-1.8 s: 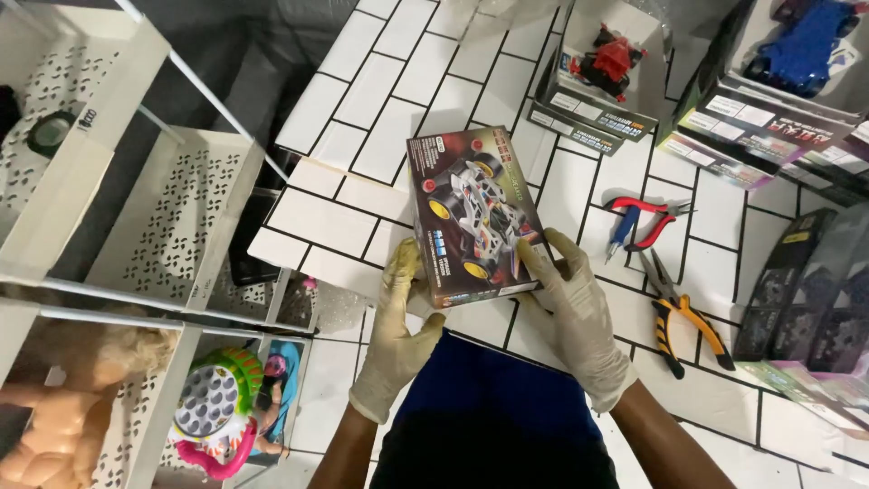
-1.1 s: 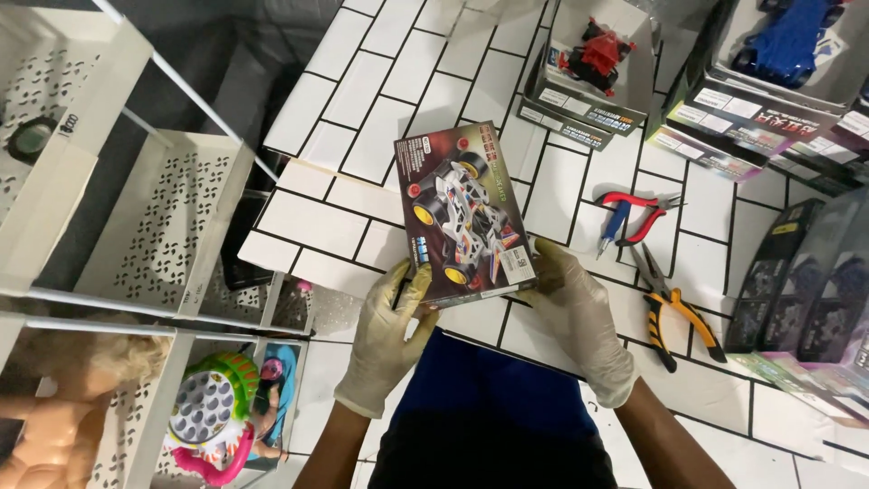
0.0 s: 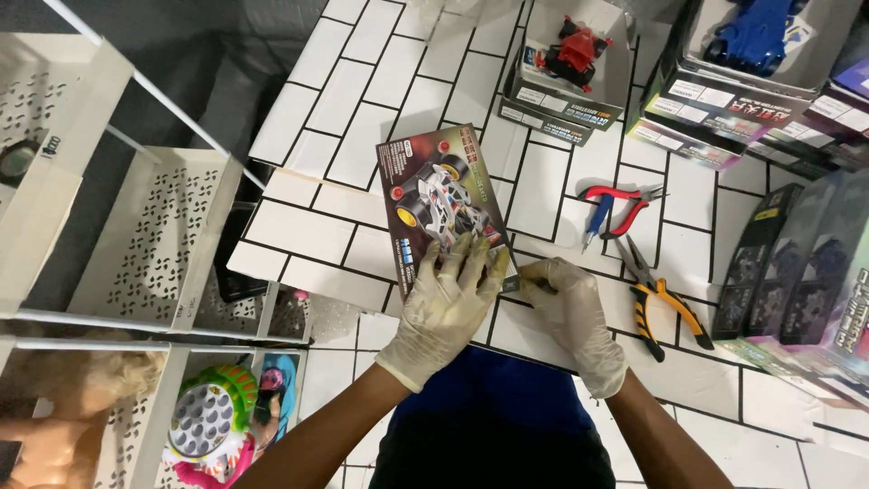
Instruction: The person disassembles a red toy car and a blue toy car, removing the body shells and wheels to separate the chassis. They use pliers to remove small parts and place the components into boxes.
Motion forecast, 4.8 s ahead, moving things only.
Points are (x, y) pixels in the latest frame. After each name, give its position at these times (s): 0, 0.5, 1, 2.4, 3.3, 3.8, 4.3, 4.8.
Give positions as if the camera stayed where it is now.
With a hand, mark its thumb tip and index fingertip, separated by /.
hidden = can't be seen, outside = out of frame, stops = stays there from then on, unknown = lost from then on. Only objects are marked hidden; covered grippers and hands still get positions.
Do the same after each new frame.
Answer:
closed toy car box with white race car picture: (443, 208) (444, 211) (442, 217) outside outside outside hidden hidden
open gray cardboard box tray: (573, 57) (573, 57) (573, 57) (573, 57) (573, 47) (474, 166) (456, 258) (461, 258)
red toy car body shell: (576, 52) (576, 52) (576, 52) (576, 52) (576, 49) (482, 160) (463, 245) (470, 241)
black toy car chassis with wheels: (573, 60) (573, 60) (573, 60) (573, 60) (572, 59) (480, 166) (461, 251) (468, 246)
left hand: (476, 296)/(504, 258) (485, 299)/(514, 260) (446, 284)/(402, 233) outside (511, 80)/(514, 81) (408, 231)/(402, 203) (414, 315)/(379, 285) (483, 279)/(451, 225)
right hand: (517, 290)/(517, 277) (512, 275)/(509, 251) (507, 272)/(507, 255) outside (676, 399)/(650, 391) (625, 331)/(611, 310) (503, 238)/(498, 204) (473, 235)/(488, 204)

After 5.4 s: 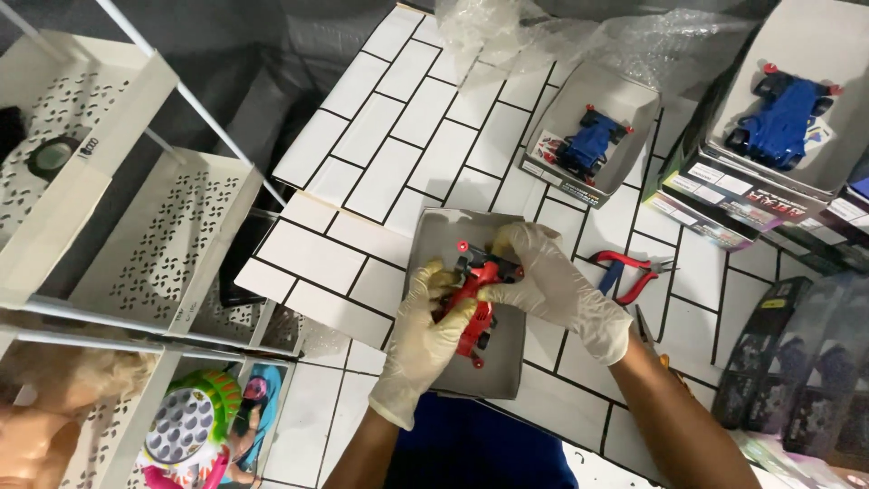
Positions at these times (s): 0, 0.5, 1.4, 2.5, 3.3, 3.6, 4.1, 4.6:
red toy car body shell: (471, 302) (469, 315) (460, 311) (463, 303) (461, 307) (464, 303) (429, 281) (416, 279)
black toy car chassis with wheels: (468, 302) (453, 310) (445, 312) (456, 297) (451, 298) (453, 299) (420, 287) (409, 285)
small red guide roller: (463, 246) (444, 267) (476, 264) hidden hidden hidden hidden hidden
left hand: (476, 303)/(445, 264) (474, 316)/(460, 275) (460, 325)/(459, 283) (476, 318)/(458, 273) (467, 312)/(460, 281) (462, 318)/(462, 277) (423, 274)/(393, 249) (407, 274)/(373, 249)
right hand: (477, 303)/(495, 254) (477, 302)/(482, 256) (477, 268)/(484, 261) (489, 278)/(493, 262) (487, 276)/(492, 260) (480, 275)/(487, 269) (487, 272)/(490, 258) (472, 288)/(483, 291)

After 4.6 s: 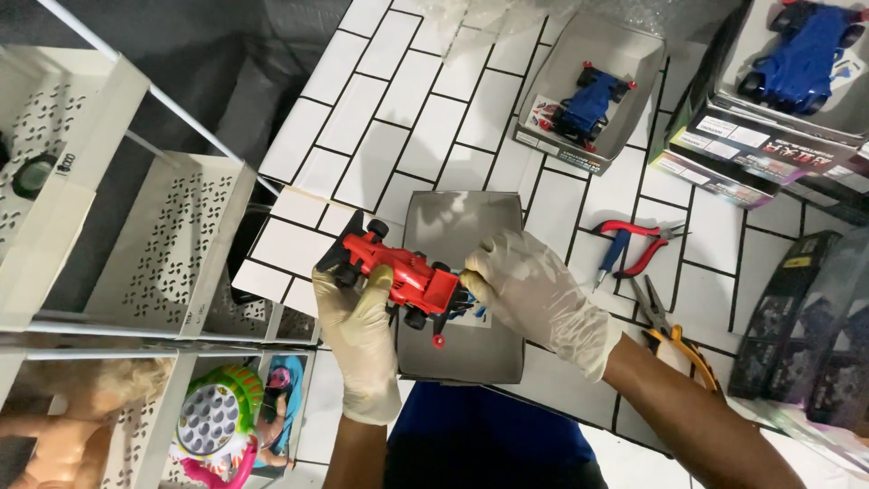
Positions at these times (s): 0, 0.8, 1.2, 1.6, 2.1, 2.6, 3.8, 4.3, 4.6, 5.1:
red toy car body shell: (403, 272) (400, 270) (401, 255) (401, 255) (401, 257) (400, 258) (407, 271) (408, 275) (417, 276) (426, 273)
black toy car chassis with wheels: (398, 278) (395, 277) (396, 264) (396, 265) (396, 267) (395, 268) (401, 280) (401, 284) (409, 284) (418, 277)
left hand: (393, 267)/(356, 245) (386, 264)/(351, 243) (390, 249)/(352, 243) (392, 249)/(350, 244) (392, 248)/(350, 243) (392, 252)/(352, 248) (392, 264)/(356, 253) (391, 265)/(368, 250) (414, 257)/(395, 240) (433, 266)/(412, 240)
right hand: (464, 275)/(477, 278) (471, 289)/(474, 265) (449, 307)/(461, 296) (457, 304)/(461, 293) (471, 305)/(478, 292) (470, 313)/(473, 285) (452, 305)/(459, 247) (443, 320)/(429, 284) (451, 327)/(426, 308) (452, 325)/(426, 307)

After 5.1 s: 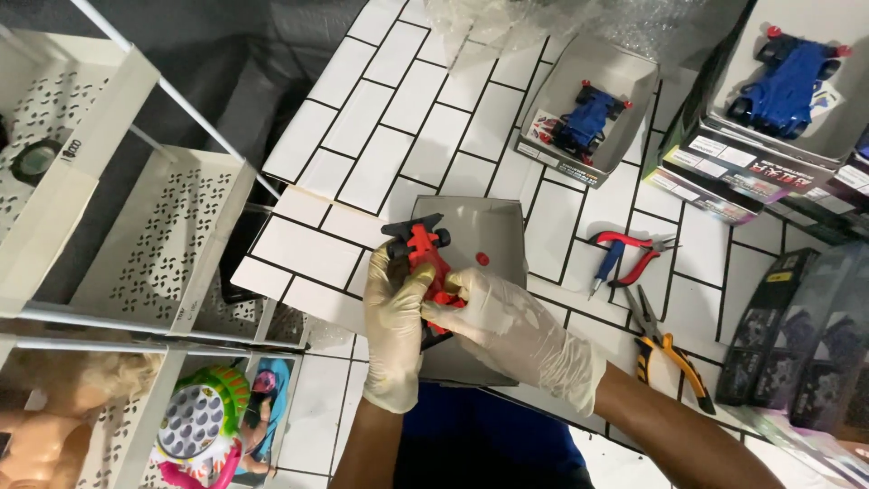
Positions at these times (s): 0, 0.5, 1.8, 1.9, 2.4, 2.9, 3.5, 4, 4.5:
red toy car body shell: (432, 272) (441, 272) (437, 265) (436, 264) (448, 263) (431, 265) (431, 269) (434, 275) (442, 280)
black toy car chassis with wheels: (424, 276) (433, 276) (432, 265) (431, 264) (440, 265) (428, 265) (427, 272) (426, 275) (434, 277)
left hand: (441, 264)/(421, 239) (456, 263)/(436, 236) (446, 269)/(435, 248) (441, 269)/(430, 245) (467, 275)/(456, 261) (433, 256)/(420, 232) (432, 257)/(418, 236) (444, 257)/(427, 229) (456, 269)/(443, 245)
right hand: (454, 325)/(429, 307) (464, 331)/(449, 321) (453, 346)/(439, 312) (455, 334)/(442, 312) (463, 329)/(461, 322) (454, 298)/(444, 307) (445, 295)/(440, 306) (443, 316)/(437, 313) (460, 346)/(452, 324)

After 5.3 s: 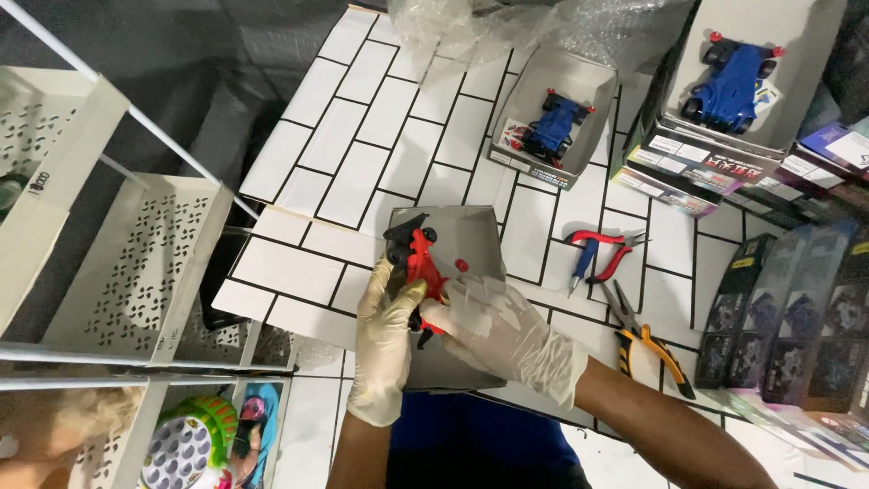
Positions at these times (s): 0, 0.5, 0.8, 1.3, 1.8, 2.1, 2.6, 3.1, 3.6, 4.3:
red toy car body shell: (426, 276) (445, 278) (454, 268) (432, 279) (433, 283) (434, 278) (427, 272) (413, 264) (434, 276) (440, 273)
black toy car chassis with wheels: (414, 278) (417, 292) (426, 295) (429, 261) stops
left hand: (427, 283)/(401, 253) (435, 272)/(395, 243) (441, 291)/(402, 259) (427, 295)/(431, 250) (425, 297)/(439, 266) (424, 292)/(451, 282) (422, 280)/(416, 237) (392, 278)/(402, 251) (419, 274)/(441, 254) (429, 273)/(456, 252)
right hand: (446, 329)/(436, 311) (465, 321)/(461, 304) (469, 313)/(466, 290) (441, 323)/(441, 309) (456, 334)/(433, 330) (454, 331)/(440, 325) (439, 322)/(433, 313) (420, 293)/(436, 311) (446, 324)/(425, 311) (448, 327)/(438, 305)

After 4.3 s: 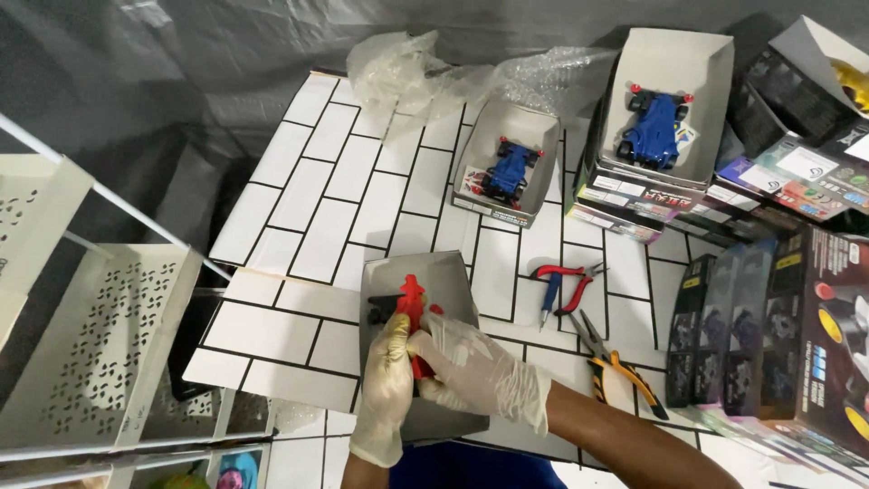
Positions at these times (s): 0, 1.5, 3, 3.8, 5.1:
red toy car body shell: (413, 319) (400, 335) (449, 365) (435, 335) (435, 335)
black toy car chassis with wheels: (386, 314) (386, 314) (386, 314) (389, 366) (320, 396)
left hand: (402, 321)/(426, 296) (389, 334)/(417, 320) (416, 370)/(372, 327) (398, 372)/(375, 336) (391, 341)/(376, 323)
right hand: (424, 372)/(412, 352) (433, 378)/(415, 373) (431, 334)/(421, 318) (425, 356)/(433, 358) (414, 366)/(417, 324)

